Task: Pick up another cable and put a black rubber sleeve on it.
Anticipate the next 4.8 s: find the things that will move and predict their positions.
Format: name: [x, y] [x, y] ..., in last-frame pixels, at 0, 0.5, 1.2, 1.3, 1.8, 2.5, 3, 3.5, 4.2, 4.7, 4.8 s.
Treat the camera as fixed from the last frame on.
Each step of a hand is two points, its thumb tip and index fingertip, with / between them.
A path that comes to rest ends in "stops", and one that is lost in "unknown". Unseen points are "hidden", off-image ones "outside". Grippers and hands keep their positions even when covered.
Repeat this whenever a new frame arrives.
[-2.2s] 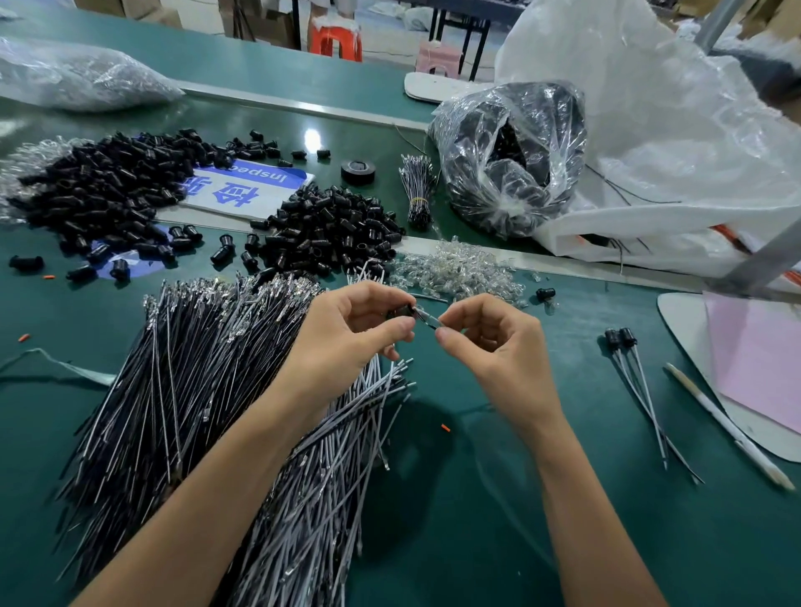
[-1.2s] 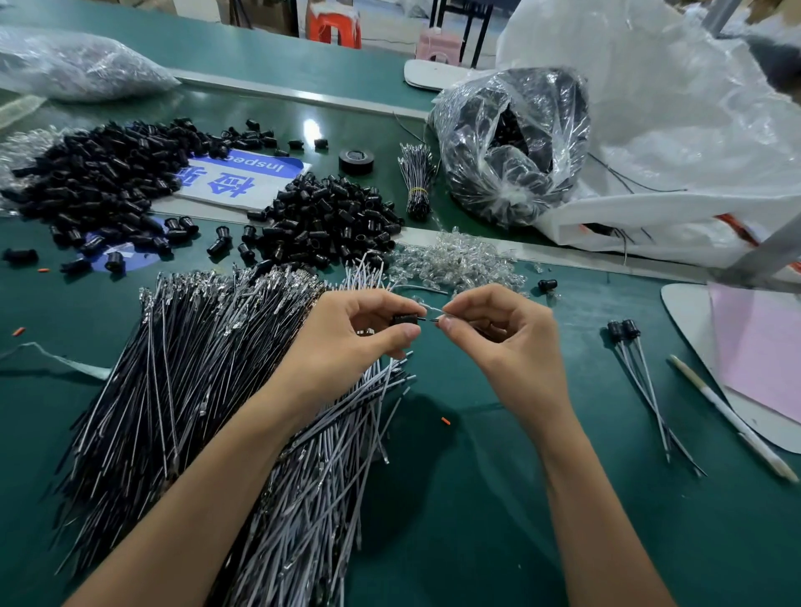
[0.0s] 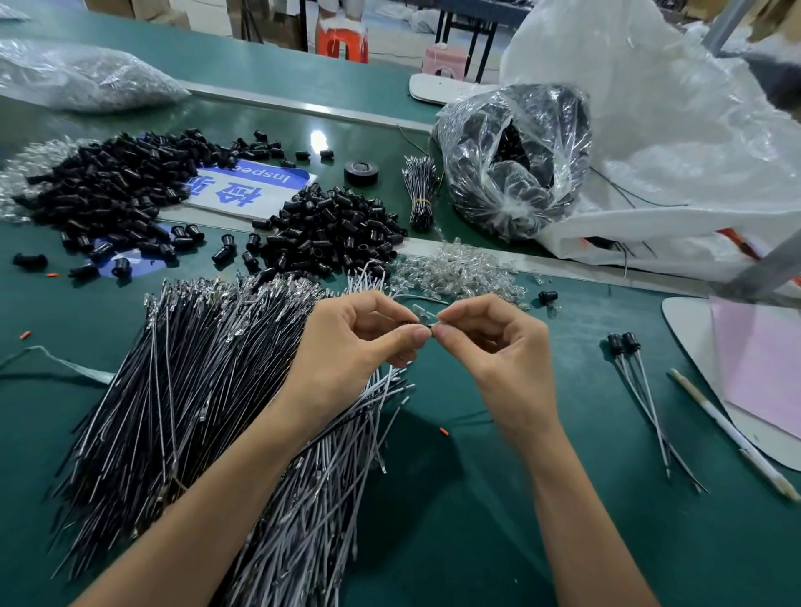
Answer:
black rubber sleeve: [419, 327] [418, 327] [417, 326] [418, 328] [417, 329] [419, 323] [418, 315] [398, 301] [419, 317] stops
pair of black and grey cables: [432, 323] [428, 332] hidden hidden hidden [402, 315] [417, 318] [432, 320] [446, 350] [461, 353] [458, 351]
left hand: [431, 336]/[421, 325] [432, 339]/[425, 336] [434, 338]/[427, 320] [437, 339]/[429, 323] [430, 344]/[427, 320] [424, 337]/[418, 291] [409, 317]/[413, 298] [386, 308]/[386, 292] [405, 317]/[402, 294] [410, 314]/[414, 303] [405, 310]/[411, 302]
right hand: [429, 327]/[441, 321] [424, 342]/[434, 333] [430, 325]/[440, 323] [430, 327]/[440, 325] [433, 315]/[442, 313] [433, 307]/[445, 313] [425, 311]/[435, 314] [441, 320]/[438, 318] [425, 324]/[432, 308] [420, 329]/[421, 316] [418, 328]/[417, 313]

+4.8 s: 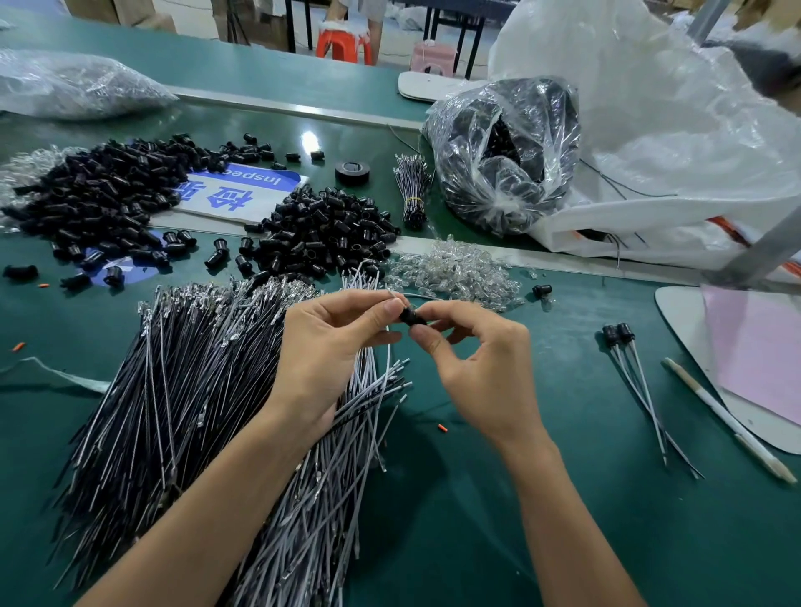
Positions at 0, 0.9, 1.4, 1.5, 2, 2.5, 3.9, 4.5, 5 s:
black rubber sleeve: [412, 318] [543, 261] [434, 284] [416, 274] [427, 286] [422, 306] [418, 302] stops
pair of black and grey cables: [453, 348] [472, 342] [465, 360] [458, 362] [457, 377] [453, 380] [449, 377] [442, 376] [429, 359]
left hand: [399, 308]/[405, 300] [349, 279]/[367, 288] [448, 296]/[459, 288] [433, 288]/[441, 276] [440, 302]/[448, 286] [421, 292]/[417, 279] [412, 285]/[413, 279] [405, 282]/[409, 279] [401, 282]/[411, 273]
right hand: [413, 326]/[411, 312] [538, 264]/[526, 253] [441, 305]/[439, 283] [429, 316]/[426, 297] [432, 316]/[421, 319] [417, 326]/[429, 326] [420, 323]/[434, 333] [416, 325]/[417, 328] [421, 322]/[425, 324]

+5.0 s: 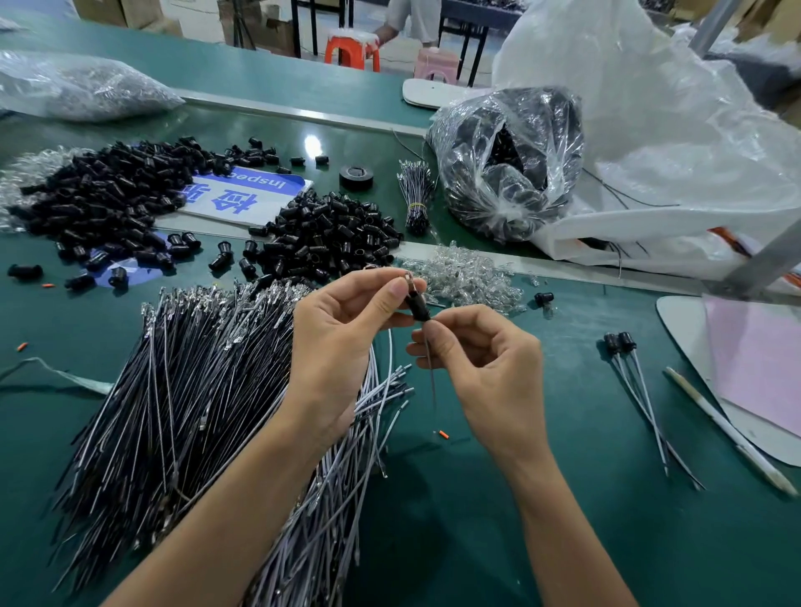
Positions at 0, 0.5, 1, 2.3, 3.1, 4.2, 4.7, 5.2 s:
black rubber sleeve: [417, 305] [413, 308] [413, 313] [423, 292] [428, 297] [435, 305] [440, 314] [429, 307]
pair of black and grey cables: [431, 363] [433, 371] [451, 390] [436, 344] [442, 373] [453, 367] [463, 365] [450, 365]
left hand: [404, 286]/[414, 277] [401, 289]/[407, 280] [406, 288]/[410, 283] [433, 309]/[438, 290] [445, 315]/[446, 287] [425, 298]/[430, 281] [430, 312]/[437, 296] [416, 304]/[425, 291]
right hand: [423, 326]/[426, 329] [422, 328]/[425, 329] [409, 334]/[414, 326] [420, 317]/[427, 338] [421, 319]/[426, 334] [438, 316]/[483, 306] [441, 317]/[478, 290] [431, 320]/[436, 320]

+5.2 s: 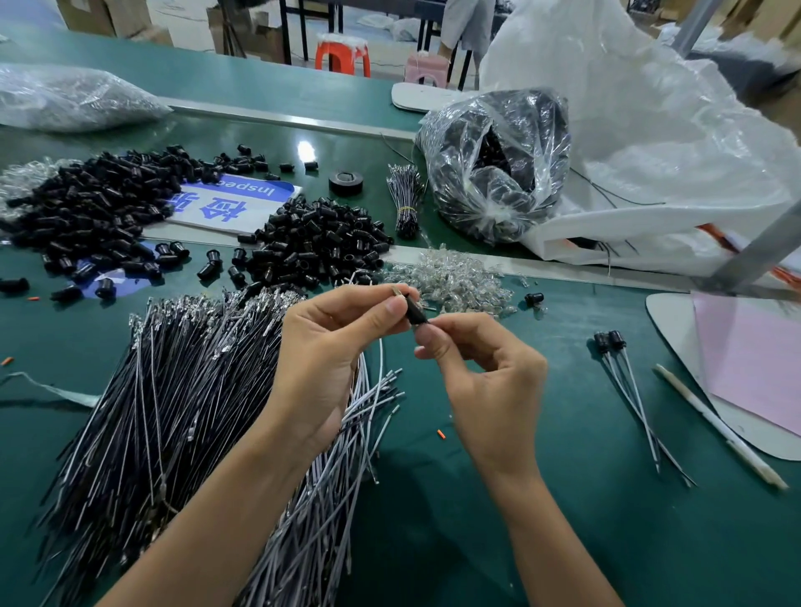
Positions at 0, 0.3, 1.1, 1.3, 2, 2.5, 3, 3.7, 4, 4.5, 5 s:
black rubber sleeve: [414, 313] [416, 313] [408, 313] [408, 314] [407, 312] [401, 308] [412, 303] [388, 293] [405, 297] [421, 308] [417, 305]
pair of black and grey cables: [438, 369] [435, 364] [428, 379] [425, 379] [425, 351] [419, 374] [432, 369] [402, 349] [414, 371] stops
left hand: [401, 310]/[410, 297] [410, 312]/[415, 296] [404, 299]/[402, 290] [402, 300]/[405, 293] [397, 300]/[404, 284] [392, 296]/[400, 288] [422, 323]/[417, 289] [397, 301]/[376, 260] [417, 312]/[394, 258] [444, 330]/[442, 289] [440, 325]/[439, 284]
right hand: [418, 326]/[423, 325] [418, 324]/[425, 329] [416, 327]/[413, 333] [417, 329]/[409, 334] [419, 328]/[416, 324] [411, 331]/[407, 327] [414, 326]/[406, 331] [386, 338]/[385, 353] [397, 339]/[393, 352] [417, 330]/[420, 327] [409, 334]/[422, 349]

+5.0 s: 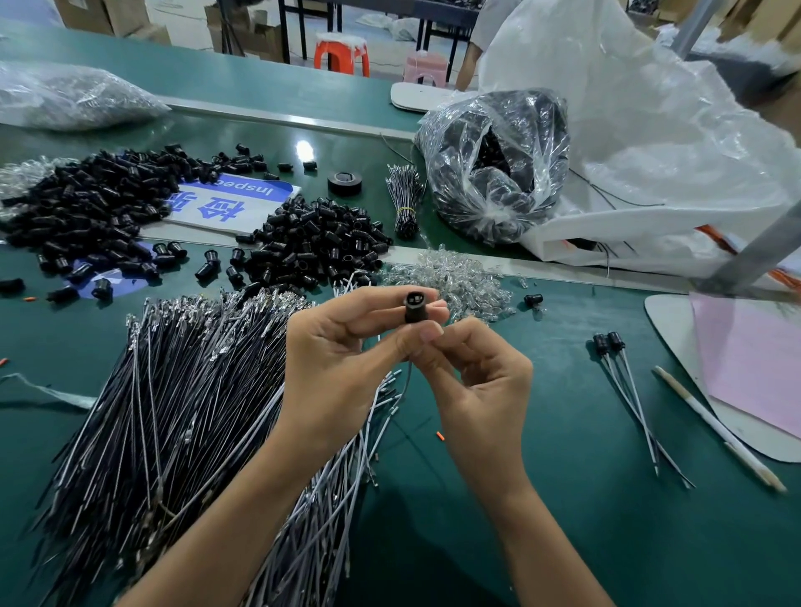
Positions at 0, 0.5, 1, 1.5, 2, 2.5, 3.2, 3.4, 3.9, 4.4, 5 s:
black rubber sleeve: [416, 307] [411, 305] [404, 298] [372, 284] [408, 309] [426, 330] [433, 329] [432, 333] [434, 338] [432, 340] [438, 344]
pair of black and grey cables: [409, 375] [402, 376] [394, 358] [382, 358] [385, 376] [392, 383] hidden hidden hidden hidden hidden
small clear bulb: hidden hidden hidden hidden [466, 319] [438, 319] [445, 320] [446, 326] [448, 332] [445, 334] [452, 338]
left hand: [439, 327]/[438, 286] [432, 326]/[431, 290] [424, 324]/[420, 288] [389, 296]/[385, 288] [412, 327]/[411, 311] [423, 349]/[431, 329] [428, 339]/[435, 328] [428, 344]/[434, 329] [428, 346]/[436, 335] [433, 351]/[437, 336] [436, 354]/[449, 340]
right hand: [408, 336]/[421, 352] [407, 333]/[406, 339] [388, 345]/[393, 358] [462, 312]/[452, 314] [468, 322]/[466, 318] [445, 316]/[436, 308] [450, 322]/[444, 313] [450, 328]/[442, 319] [455, 333]/[448, 323] [445, 336]/[442, 327] [446, 340]/[443, 325]

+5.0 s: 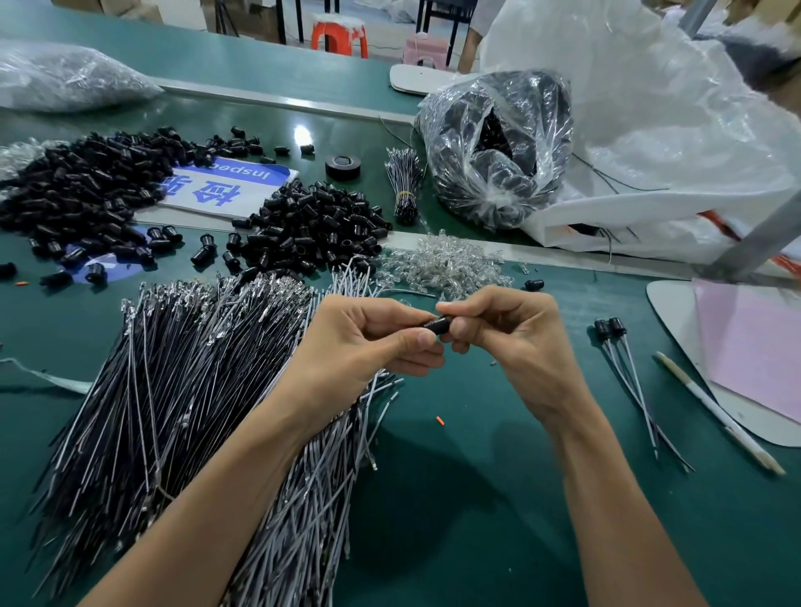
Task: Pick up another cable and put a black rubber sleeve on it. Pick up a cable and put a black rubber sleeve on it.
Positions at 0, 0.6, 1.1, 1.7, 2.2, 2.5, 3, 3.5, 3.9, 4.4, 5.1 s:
black rubber sleeve: [438, 327] [683, 221] [622, 289] [581, 336] stops
pair of black and grey cables: hidden [583, 316] [625, 413] stops
grey cable: hidden hidden hidden hidden [395, 338] [385, 343] [384, 346] [362, 332] [345, 328] [460, 358] [443, 352]
left hand: [436, 338]/[449, 324] [458, 350]/[478, 341] [375, 269]/[386, 263] [300, 254]/[303, 240] [294, 249]/[292, 232] [272, 358]/[256, 351] [306, 378]/[275, 372] [285, 333]/[275, 345] [341, 361]/[318, 351] [266, 329]/[255, 329] [376, 221]/[375, 216]
right hand: [446, 324]/[443, 308] [687, 208]/[654, 205] [576, 328]/[584, 326] [371, 323]/[385, 341] [395, 321]/[396, 336] [395, 298]/[398, 330] [382, 306]/[383, 336] [358, 309]/[353, 332] [392, 284]/[379, 292] [466, 266]/[449, 270] [444, 263]/[425, 273]

